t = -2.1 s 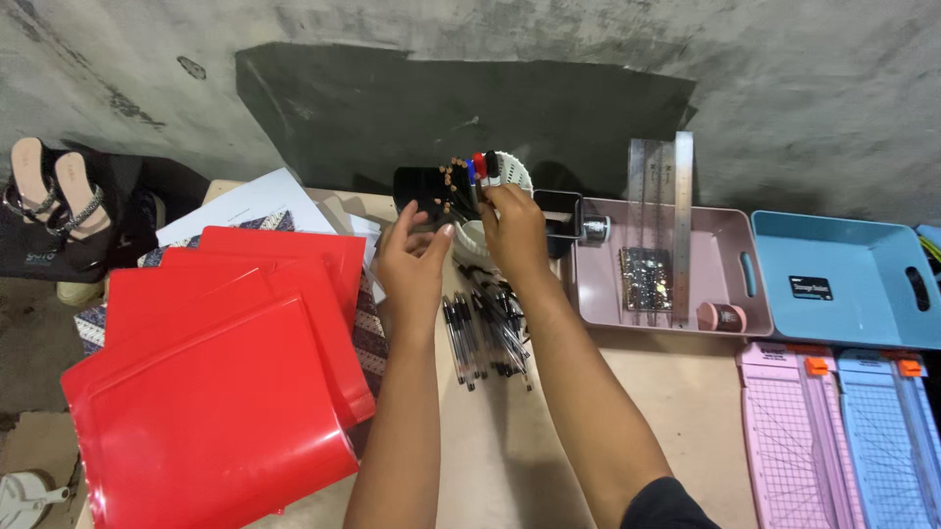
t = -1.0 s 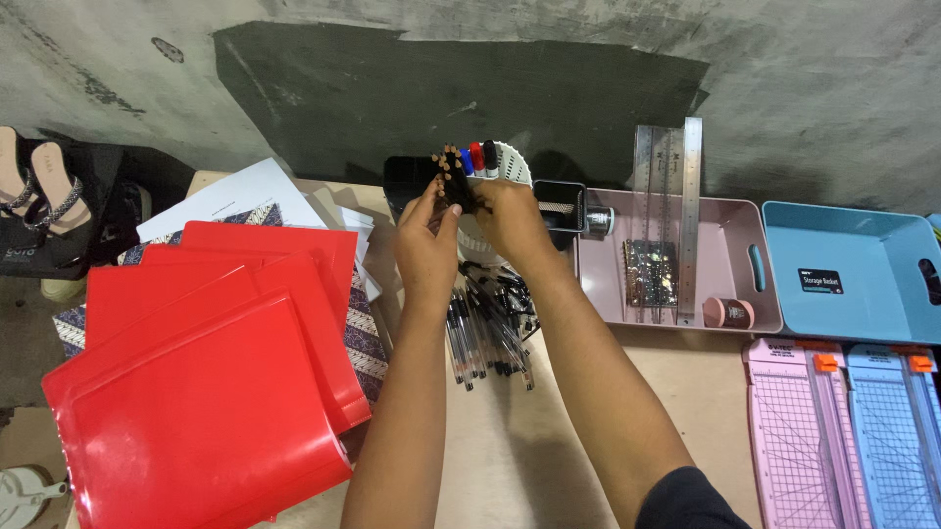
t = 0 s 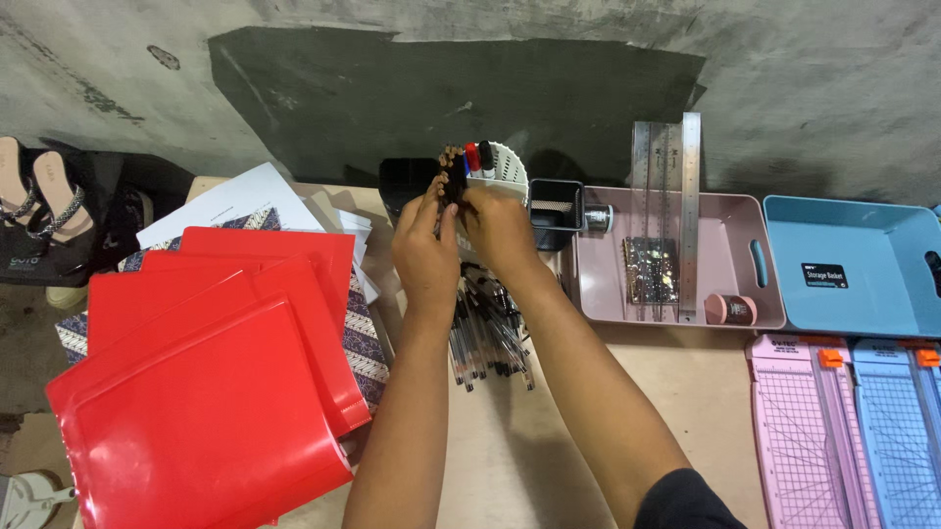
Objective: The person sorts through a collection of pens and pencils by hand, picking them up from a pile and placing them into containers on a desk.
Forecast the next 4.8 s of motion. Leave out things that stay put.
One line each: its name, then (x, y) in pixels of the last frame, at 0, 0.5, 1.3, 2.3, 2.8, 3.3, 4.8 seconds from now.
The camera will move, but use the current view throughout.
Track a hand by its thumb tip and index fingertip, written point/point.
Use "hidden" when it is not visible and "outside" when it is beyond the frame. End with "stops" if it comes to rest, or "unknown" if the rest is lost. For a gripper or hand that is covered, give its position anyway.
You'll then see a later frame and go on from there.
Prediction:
left hand: (450, 206)/(438, 179) (452, 209)/(433, 181) (449, 199)/(430, 182) (479, 318)/(471, 290) (524, 471)/(522, 439) (527, 489)/(525, 454) (559, 375)/(558, 351)
right hand: (465, 207)/(464, 201) (460, 210)/(467, 196) (462, 197)/(458, 161) (492, 318)/(492, 295) (533, 455)/(546, 419) (536, 476)/(550, 436) (578, 321)/(583, 318)

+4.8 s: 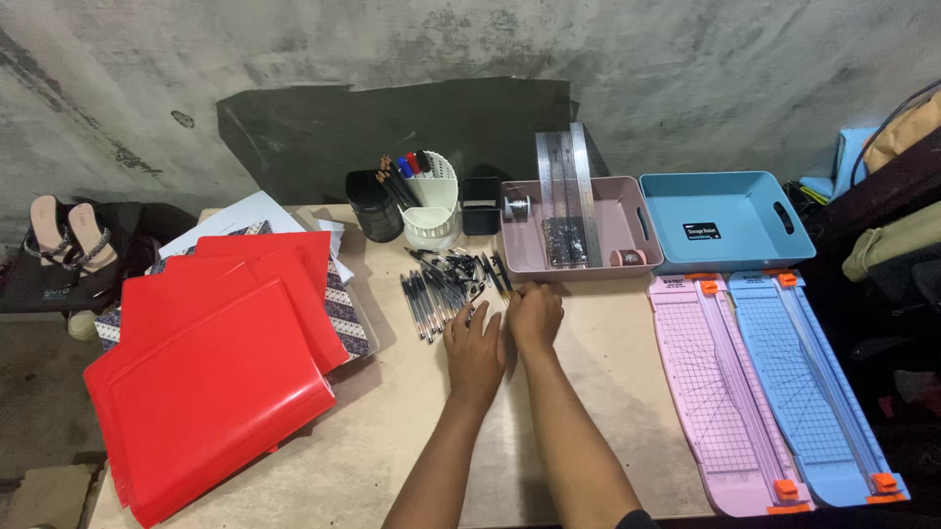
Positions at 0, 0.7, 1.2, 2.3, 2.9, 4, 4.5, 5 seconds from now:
black pen refill with yellow end: (506, 278) (519, 314) (504, 359) (458, 455) (471, 435) (432, 409) (451, 382) (495, 377)
left hand: (500, 334)/(497, 314) (485, 368)/(482, 347) (470, 385)/(468, 364) (443, 427)/(459, 420) (426, 415)/(448, 403) (440, 408)/(456, 399) (462, 387)/(465, 388) (507, 388)/(501, 396)
right hand: (516, 295)/(521, 294) (532, 336)/(537, 339) (533, 396)/(525, 384) (487, 476)/(495, 472) (527, 438)/(528, 428) (478, 436)/(480, 437) (516, 343)/(517, 339) (500, 292)/(495, 278)

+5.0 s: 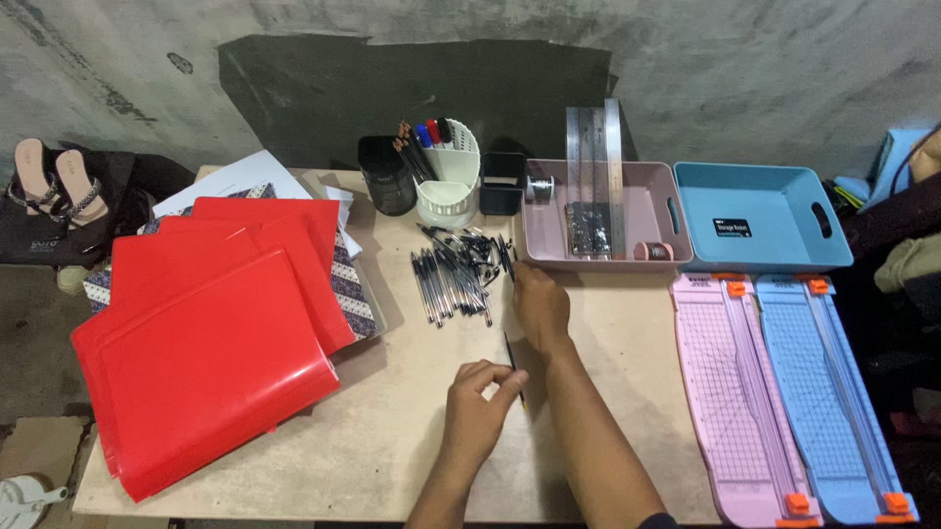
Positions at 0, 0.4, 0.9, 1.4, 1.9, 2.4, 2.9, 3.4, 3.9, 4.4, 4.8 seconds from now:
black pen refill with yellow end: (515, 369) (510, 373) (499, 374) (475, 369) (499, 434) (517, 433) (522, 441) stops
left hand: (524, 379)/(517, 386) (518, 375)/(509, 383) (507, 374)/(499, 380) (476, 368)/(490, 365) (507, 440)/(514, 412) (519, 457)/(525, 431) (522, 465)/(530, 437) (519, 466)/(528, 438) (520, 468)/(528, 440) (517, 464)/(525, 439) (516, 461)/(524, 439)
right hand: (519, 279)/(515, 264) (520, 272)/(515, 272) (522, 276)/(520, 277) (519, 314)/(510, 309) (576, 356)/(565, 354) (566, 380)/(559, 366) (564, 392)/(557, 379) (569, 397)/(562, 381) (559, 400)/(554, 387) (553, 404)/(545, 391) (550, 406)/(545, 393)

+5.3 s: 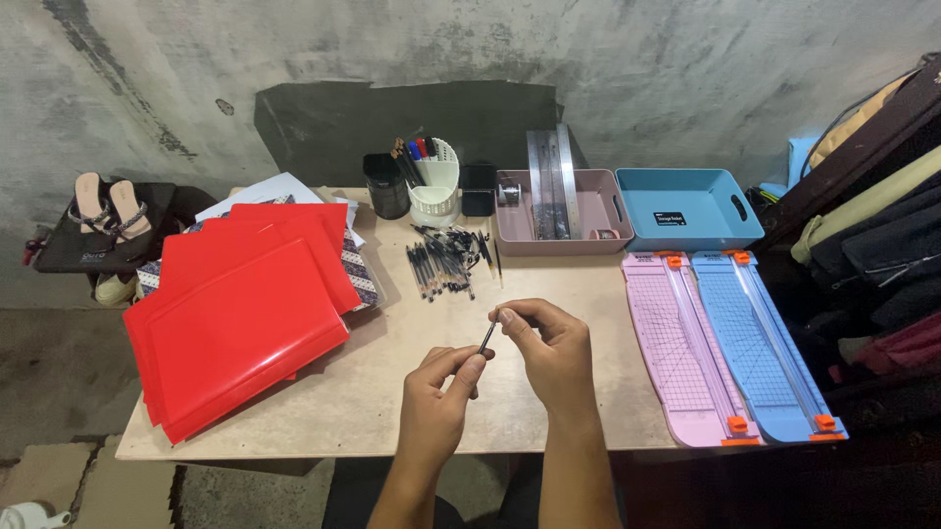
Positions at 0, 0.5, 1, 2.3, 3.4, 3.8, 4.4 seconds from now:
black pen refill with yellow end: (481, 350) (478, 346) (468, 326) (477, 325) (459, 322) stops
left hand: (482, 361)/(489, 353) (476, 356)/(483, 348) (467, 330)/(475, 315) (475, 299)/(464, 270) (454, 296)/(459, 293) (447, 286)/(455, 287) (456, 322)/(456, 312)
right hand: (503, 315)/(498, 311) (504, 317)/(500, 316) (482, 349)/(479, 342) (471, 357)/(467, 362) (459, 343)/(449, 350) (459, 351)/(451, 358) (467, 340)/(466, 330)

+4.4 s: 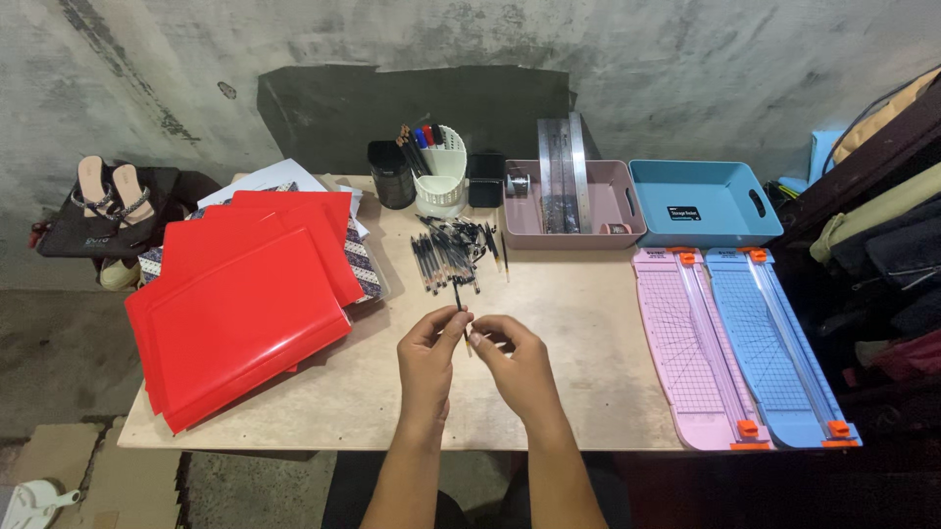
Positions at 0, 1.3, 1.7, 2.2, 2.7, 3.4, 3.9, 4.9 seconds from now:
black pen refill with yellow end: (462, 316) (417, 178) (413, 180) (410, 183) (422, 180) stops
black pen refill with yellow end: (504, 254) (504, 254) (504, 254) (504, 254) (504, 254) (503, 262) (512, 294) (457, 319)
left hand: (462, 318)/(462, 307) (414, 183)/(411, 175) (409, 187)/(408, 179) (411, 197)/(406, 180) (422, 214)/(420, 201) (490, 292)/(488, 282) (481, 322)/(479, 315) (458, 294)/(463, 285)
right hand: (473, 337)/(473, 326) (421, 177)/(421, 168) (416, 174)/(415, 166) (414, 180)/(414, 176) (430, 201)/(431, 198) (509, 280)/(512, 279) (522, 315)/(525, 319) (464, 351)/(463, 348)

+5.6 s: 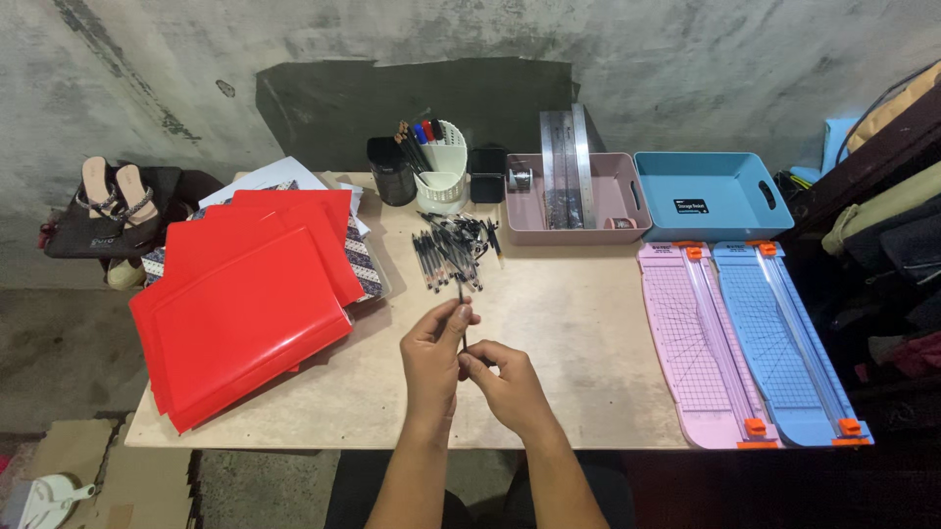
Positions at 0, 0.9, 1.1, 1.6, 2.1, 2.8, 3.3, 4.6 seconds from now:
black pen refill with yellow end: (463, 319) (466, 308) (463, 317) (473, 265) (461, 256) (452, 273) (478, 303) (504, 336)
left hand: (465, 310)/(468, 300) (471, 315)/(472, 311) (468, 319)/(468, 313) (478, 269)/(476, 265) (466, 260)/(464, 259) (457, 278)/(457, 275) (479, 302)/(484, 293) (502, 345)/(508, 335)
right hand: (462, 360)/(458, 367) (468, 348)/(465, 345) (486, 333)/(487, 329) (497, 229)/(496, 229) (489, 224)/(493, 225) (491, 228)/(489, 228) (499, 275)/(497, 269) (522, 305)/(520, 294)

